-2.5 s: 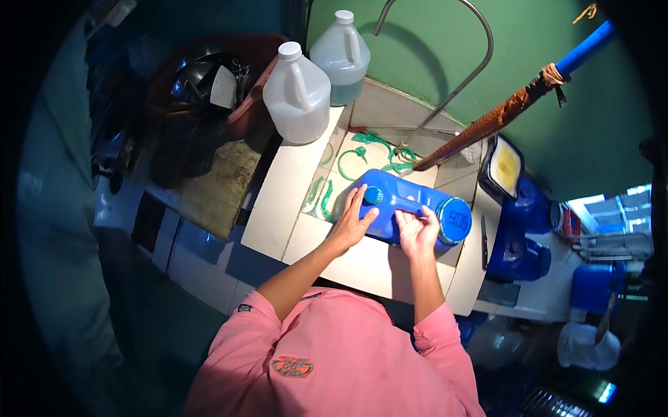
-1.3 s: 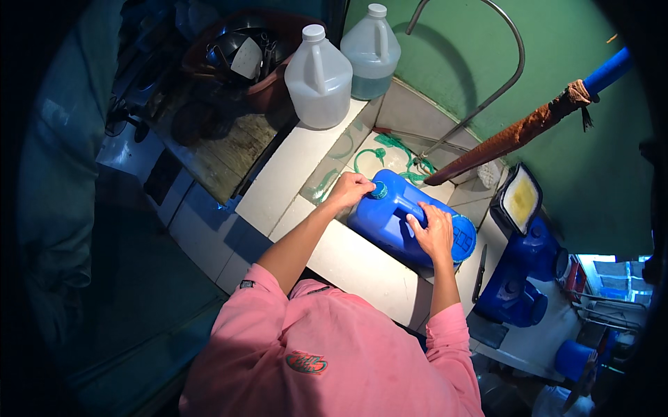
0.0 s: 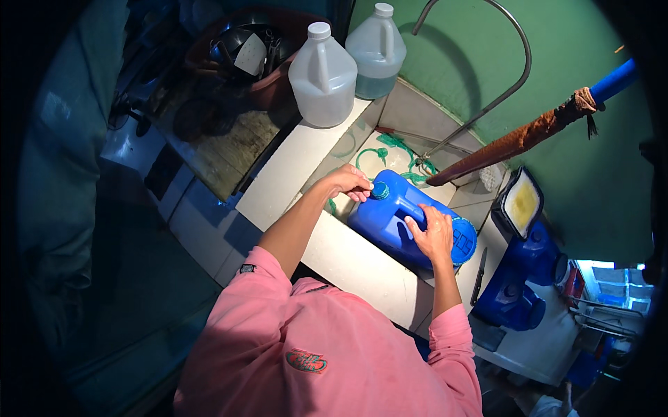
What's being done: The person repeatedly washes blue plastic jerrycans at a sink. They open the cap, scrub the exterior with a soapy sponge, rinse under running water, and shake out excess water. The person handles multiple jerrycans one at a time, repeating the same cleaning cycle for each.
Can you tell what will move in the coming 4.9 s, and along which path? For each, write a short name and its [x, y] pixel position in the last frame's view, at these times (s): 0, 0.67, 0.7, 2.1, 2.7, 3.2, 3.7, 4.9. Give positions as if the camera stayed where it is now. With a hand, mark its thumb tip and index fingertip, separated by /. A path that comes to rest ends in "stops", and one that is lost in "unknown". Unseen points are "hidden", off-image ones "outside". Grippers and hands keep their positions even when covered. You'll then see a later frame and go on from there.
blue plastic jerrycan: [409, 221] [409, 222] [409, 222] [414, 221] [417, 224] [414, 225] [412, 230] [380, 210]
large blue screw cap: [463, 240] [462, 240] [461, 241] [458, 244] [458, 244] [454, 247] [451, 253] [414, 234]
black-handled knife: [479, 276] [479, 276] [479, 276] [479, 276] [473, 270] [472, 256] [489, 259] [475, 274]
left hand: [371, 186]/[369, 189] [368, 195]/[367, 201] [368, 195]/[367, 200] [387, 190]/[388, 184] [433, 214]/[438, 190] [449, 246]/[455, 218] [445, 255]/[455, 224] [427, 209]/[425, 207]
right hand: [408, 220]/[421, 207] [407, 221]/[420, 211] [406, 221]/[420, 211] [406, 216]/[421, 208] [469, 275]/[476, 268] [465, 261]/[470, 250] [491, 246]/[486, 241] [436, 229]/[438, 227]

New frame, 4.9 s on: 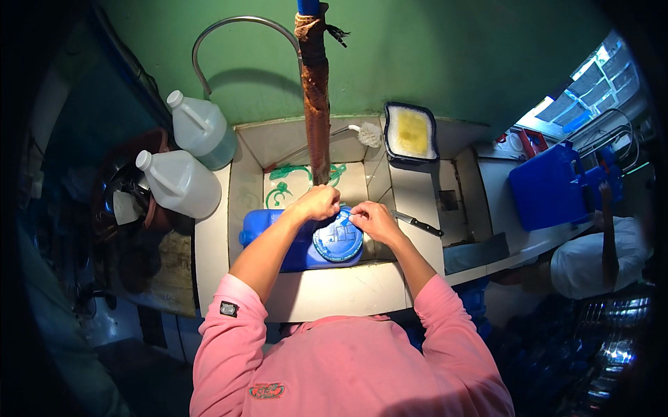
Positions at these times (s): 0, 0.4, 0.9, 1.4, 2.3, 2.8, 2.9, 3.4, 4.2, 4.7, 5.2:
blue plastic jerrycan: [297, 240] [297, 239] [297, 238] [298, 239] [294, 236] [318, 202] [323, 199] [323, 201] [317, 205] stops
large blue screw cap: [337, 236] [337, 235] [339, 232] [335, 233] [323, 226] [355, 190] stops
black-handled knife: [416, 223] [416, 223] [416, 223] [416, 223] [416, 223] [417, 217] [414, 203] stops
hose with brown cloth sleeve: [316, 101] [316, 101] [316, 101] [316, 101] [316, 101] [316, 101] [316, 101] [315, 101] [320, 100] [347, 101] [319, 91]
green plastic seal strip: [343, 212] [338, 213] [325, 204] [310, 218] [311, 195] hidden hidden hidden hidden hidden hidden
left hand: [333, 208]/[331, 207] [337, 207]/[329, 210] [320, 206]/[319, 203] [295, 199]/[293, 194] [297, 239]/[289, 223] [317, 204]/[307, 197] [321, 202]/[313, 189] [275, 211]/[276, 198] [278, 207]/[270, 206] [326, 208]/[310, 198] [330, 211]/[310, 205]
right hand: [351, 217]/[353, 214] [350, 220]/[352, 212] [353, 233]/[360, 208] [353, 250]/[357, 213] [324, 252]/[313, 218] [414, 227]/[409, 211] [412, 212]/[409, 196] [268, 176]/[281, 182] [299, 180]/[313, 177] [371, 171]/[379, 171] [395, 136]/[407, 117]

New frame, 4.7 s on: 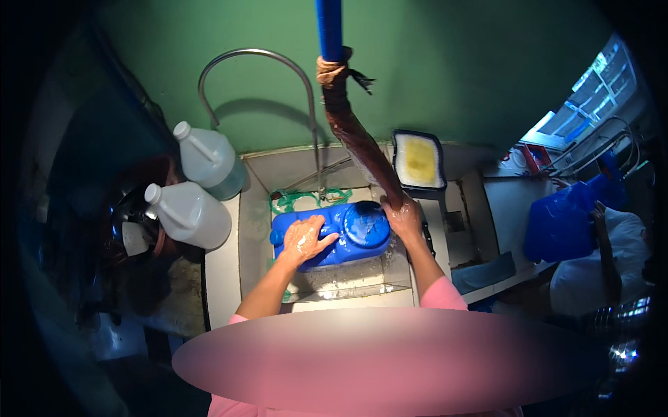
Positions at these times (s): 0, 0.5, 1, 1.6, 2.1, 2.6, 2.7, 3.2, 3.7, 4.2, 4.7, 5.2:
blue plastic jerrycan: [330, 236] [330, 239] [332, 241] [341, 244] [340, 242] [340, 240] [339, 238] [342, 240] [337, 242] [333, 233] [332, 246] [331, 251]
yellow sponge: [420, 161] [412, 154] [401, 157] [379, 215] [331, 251] [329, 231] [323, 263] [286, 240] [306, 245] [329, 250] [346, 222] [359, 236]
hose with brown cloth sleeve: [360, 143] [332, 132] stops
left hand: [336, 239]/[320, 228] [340, 242]/[320, 235] [339, 245]/[321, 237] [347, 230]/[334, 221] [351, 275]/[341, 255] [345, 258]/[340, 240] [327, 281]/[324, 261] [302, 247]/[290, 236] [305, 226]/[313, 219] [325, 263]/[338, 254] [324, 223]/[323, 221] [336, 258]/[329, 244]
right hand: [380, 202]/[388, 201] [402, 164]/[414, 143] [404, 162]/[403, 153] [358, 220]/[365, 220] [347, 228]/[349, 227] [341, 241]/[340, 226] [340, 240]/[338, 225] [342, 241]/[339, 226] [345, 246]/[345, 231] [350, 263]/[336, 248] [347, 236]/[345, 229] [357, 246]/[349, 238]

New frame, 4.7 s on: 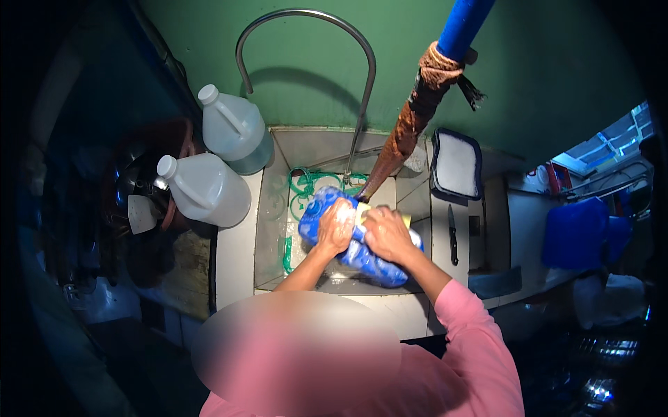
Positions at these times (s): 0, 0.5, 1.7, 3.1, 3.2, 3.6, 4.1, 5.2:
blue plastic jerrycan: [357, 239] [354, 243] [346, 279] [330, 231] [341, 223] [357, 219] stops
yellow sponge: [378, 218] [389, 234] [367, 226] [449, 162] stops
hose with brown cloth sleeve: [408, 127] [408, 127] [408, 127] [408, 127] [408, 127] [392, 136] [353, 191] [425, 223]
left hand: [355, 215]/[353, 212] [360, 252]/[355, 236] [336, 318]/[330, 317] [328, 234]/[315, 229] [342, 227]/[332, 219] [313, 187]/[312, 183] [275, 186]/[291, 195] [311, 200]/[309, 195]
right hand: [375, 231]/[374, 223] [384, 242]/[375, 233] [363, 236]/[354, 225] [436, 165]/[461, 143] [412, 177]/[438, 138] [305, 167]/[312, 177] [297, 190]/[292, 182] [371, 198]/[383, 208]

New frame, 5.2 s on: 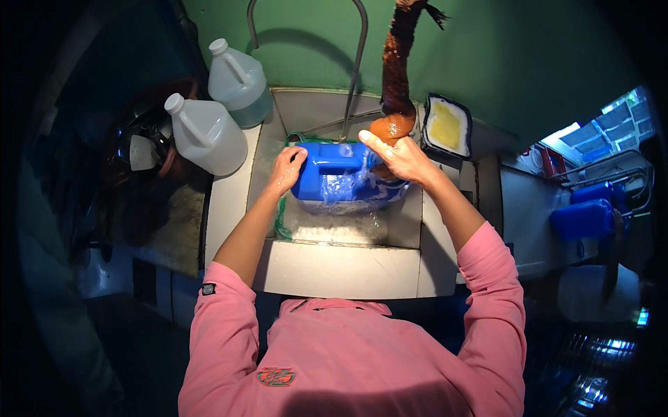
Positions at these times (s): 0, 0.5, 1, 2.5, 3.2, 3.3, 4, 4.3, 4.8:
blue plastic jerrycan: [344, 175] [346, 176] [335, 178] [317, 201] [330, 184] [332, 188] [324, 186] [326, 188] [323, 181]
large blue screw cap: [386, 167] [386, 167] [386, 167] [386, 167] [386, 167] [386, 167] [386, 167] [366, 172] [357, 165]
hose with brown cloth sleeve: [396, 89] [399, 92] [392, 87] [391, 78] [421, 63] [415, 61] [387, 84] [383, 76] [389, 80]
left hand: [305, 152]/[304, 150] [353, 173]/[354, 156] [341, 179]/[331, 169] [313, 202]/[306, 190] [257, 190]/[250, 189] [280, 193]/[271, 188] [325, 184]/[322, 179] [325, 186]/[325, 178] [322, 180]/[320, 171]
right hand: [361, 138]/[373, 153] [374, 143]/[381, 160] [379, 158]/[385, 160] [375, 159]/[379, 158] [407, 127]/[406, 119] [377, 135]/[380, 122] [354, 147]/[365, 151] [342, 148]/[351, 152] [342, 128]/[343, 137]

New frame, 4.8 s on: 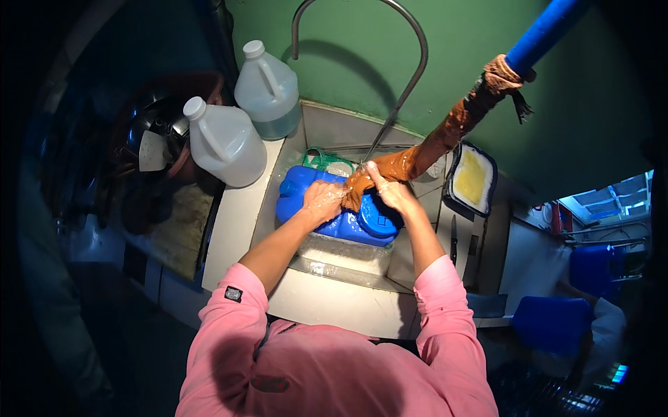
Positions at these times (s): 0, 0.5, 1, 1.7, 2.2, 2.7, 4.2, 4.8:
blue plastic jerrycan: [337, 206] [340, 197] [352, 214] [351, 218] [353, 216] [360, 213] [345, 214] [354, 224]
hose with brown cloth sleeve: [438, 141] [453, 163] [447, 143] [407, 145] [402, 141] [428, 145] [435, 131] [425, 133]
translucent round inner lid: hidden [391, 221] [391, 221] [391, 221] [391, 221] [391, 221] [392, 203] hidden
left hand: [337, 208]/[337, 199] [342, 199]/[342, 189] [354, 211]/[356, 195] [316, 202]/[314, 190] [295, 183]/[306, 191] [312, 204]/[314, 196] [357, 217]/[360, 199] [378, 209]/[373, 201]
right hand: [369, 163]/[367, 169] [382, 233]/[385, 220] [357, 173]/[361, 174] [299, 184]/[310, 191] [293, 181]/[297, 178] [328, 183]/[328, 172] [413, 201]/[414, 185] [416, 192]/[416, 173]

